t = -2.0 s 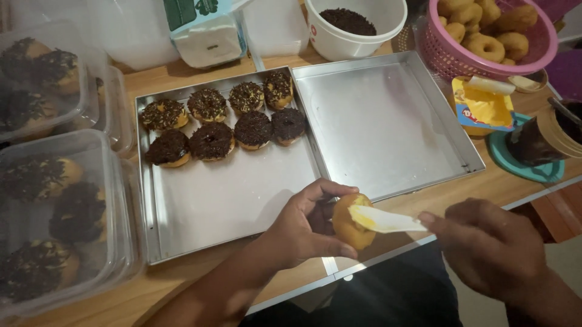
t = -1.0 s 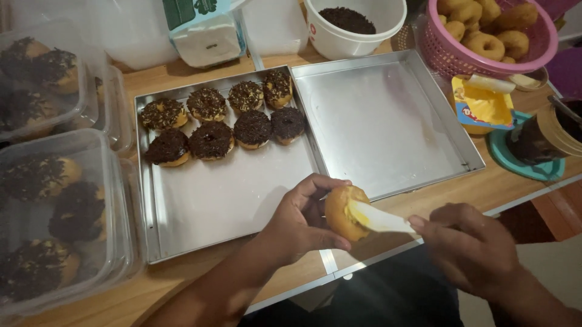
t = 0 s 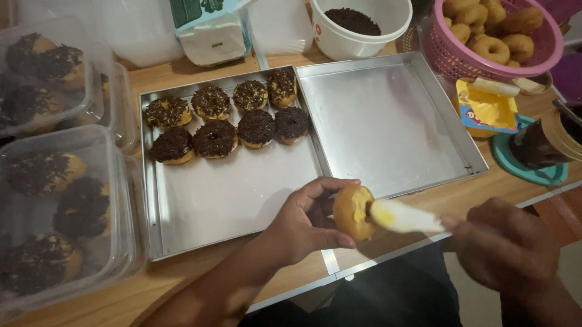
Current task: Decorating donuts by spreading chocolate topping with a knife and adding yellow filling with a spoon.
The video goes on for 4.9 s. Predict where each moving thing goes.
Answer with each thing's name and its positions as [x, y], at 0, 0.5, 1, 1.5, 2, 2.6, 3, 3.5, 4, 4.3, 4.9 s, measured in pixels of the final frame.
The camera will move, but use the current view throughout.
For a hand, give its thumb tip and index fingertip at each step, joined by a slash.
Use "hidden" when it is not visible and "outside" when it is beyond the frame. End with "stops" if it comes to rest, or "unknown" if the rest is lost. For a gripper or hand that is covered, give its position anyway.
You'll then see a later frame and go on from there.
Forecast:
small ring donut: [354, 213] [359, 218] [358, 217] [355, 211] [358, 209] [359, 211] [359, 215] [357, 209] [346, 201] [348, 204] [351, 206]
white plastic spoon: [427, 222] [440, 212] [415, 210] [408, 212] [409, 227] [416, 206] [413, 200] [424, 230] [531, 116] [520, 110] [507, 120]
left hand: [354, 247]/[355, 190] [355, 251]/[363, 193] [358, 251]/[359, 193] [353, 243]/[353, 188] [354, 244]/[359, 184] [357, 243]/[359, 185] [361, 248]/[364, 190] [359, 241]/[356, 185] [345, 231]/[342, 179] [348, 235]/[345, 182] [350, 237]/[347, 183]
right hand: [451, 224]/[446, 213] [469, 213]/[456, 206] [446, 217]/[435, 206] [430, 218]/[432, 204] [444, 229]/[430, 215] [444, 215]/[436, 203] [446, 211]/[433, 198] [450, 232]/[441, 224] [566, 134]/[556, 131] [552, 132]/[546, 140] [534, 142]/[529, 138]

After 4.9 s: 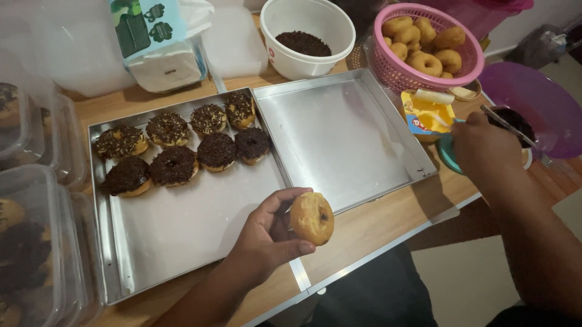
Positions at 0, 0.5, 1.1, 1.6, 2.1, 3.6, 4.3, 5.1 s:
small ring donut: [312, 218] [312, 218] [311, 217] [311, 217] [311, 212] [297, 209] [249, 171] [264, 176]
white plastic spoon: [447, 124] [454, 122] [455, 123] [450, 121] [463, 123] [354, 230] [357, 82] [349, 124]
left hand: [313, 249]/[307, 197] [313, 248]/[307, 197] [312, 247]/[306, 197] [312, 246]/[306, 196] [311, 241]/[305, 191] [280, 234]/[297, 191] [234, 197]/[245, 147] [260, 207]/[253, 149]
right hand: [471, 142]/[467, 139] [482, 144]/[472, 144] [476, 134]/[469, 132] [473, 132]/[472, 133] [483, 132]/[478, 137] [365, 235]/[362, 230] [387, 61]/[386, 74] [373, 109]/[368, 114]

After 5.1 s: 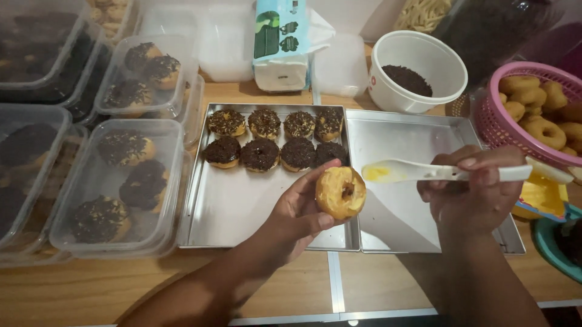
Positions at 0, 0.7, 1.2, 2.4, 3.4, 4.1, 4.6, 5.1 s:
white plastic spoon: [444, 173] [443, 166] [423, 184] [409, 177] [408, 185] [413, 188] [418, 181] [401, 173]
left hand: [330, 220]/[336, 165] [319, 220]/[349, 180] [310, 205]/[348, 186] [334, 217]/[326, 178] [345, 226]/[330, 184] [349, 223]/[324, 180] [354, 229]/[329, 184] [354, 229]/[328, 184]
right hand: [477, 166]/[468, 169] [475, 153]/[463, 160] [456, 167]/[443, 173] [438, 161]/[428, 167] [434, 165]/[422, 173] [437, 172]/[430, 177] [444, 163]/[434, 170] [423, 151]/[417, 160]

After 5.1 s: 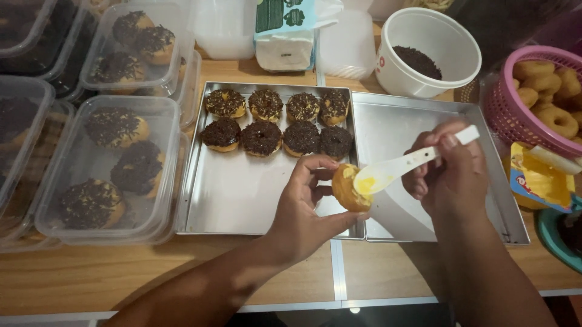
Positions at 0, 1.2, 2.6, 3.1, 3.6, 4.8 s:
small ring donut: [351, 188] [353, 184] [353, 186] [347, 180] [342, 172] [347, 181]
white plastic spoon: [416, 160] [420, 158] [438, 167] [425, 167] [424, 170] [457, 167]
left hand: [364, 218]/[337, 170] [360, 215]/[340, 165] [363, 219]/[344, 168] [355, 211]/[334, 162] [347, 198]/[329, 159] [325, 194]/[350, 160]
right hand: [441, 137]/[433, 146] [467, 140]/[436, 143] [479, 144]/[453, 156] [465, 143]/[445, 157] [470, 147]/[446, 160] [505, 148]/[475, 162]

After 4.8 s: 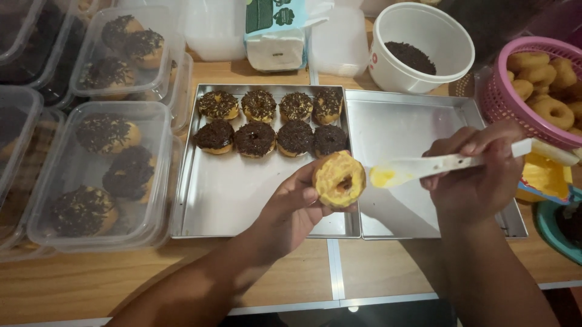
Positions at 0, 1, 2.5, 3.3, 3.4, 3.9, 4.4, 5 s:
white plastic spoon: [448, 163] [434, 180] [429, 179] [430, 175] [420, 178] [420, 166] [439, 151] [498, 105]
left hand: [317, 194]/[342, 159] [314, 188]/[347, 165] [316, 191]/[345, 164] [323, 193]/[341, 164] [328, 198]/[343, 165] [331, 201]/[345, 166] [320, 194]/[347, 165] [325, 198]/[342, 165]
right hand: [495, 142]/[466, 157] [478, 156]/[454, 170] [471, 154]/[445, 169] [473, 151]/[446, 165] [465, 154]/[439, 169] [459, 136]/[438, 151] [480, 127]/[456, 143] [572, 110]/[531, 111]

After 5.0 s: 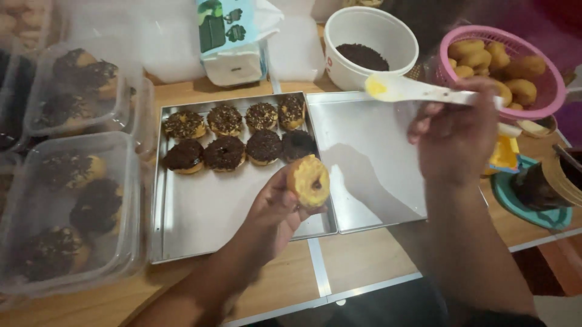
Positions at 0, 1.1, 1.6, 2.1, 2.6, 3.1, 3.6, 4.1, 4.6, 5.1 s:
small ring donut: [308, 182] [324, 198] [338, 212] [357, 230] [425, 76] [357, 43] [362, 50] [366, 57] [371, 50] [395, 29]
white plastic spoon: [431, 93] [512, 167] [514, 173] [514, 173] [514, 173] [514, 173] [514, 173] hidden hidden hidden
left hand: [293, 199]/[308, 166] [321, 227]/[310, 178] [330, 237]/[326, 193] [348, 257]/[345, 209] [333, 265]/[337, 191] [330, 282]/[349, 214] [331, 275]/[349, 215] [331, 269]/[347, 213] [329, 263]/[347, 210] [330, 264]/[347, 215]
right hand: [489, 90]/[458, 94] [530, 176]/[532, 168] [404, 241]/[419, 214] [366, 259]/[370, 208] [427, 92]/[441, 64] [351, 45]/[357, 39] [347, 56]/[347, 65] [360, 66]/[366, 65] [368, 48]/[371, 55] [414, 15]/[377, 25]

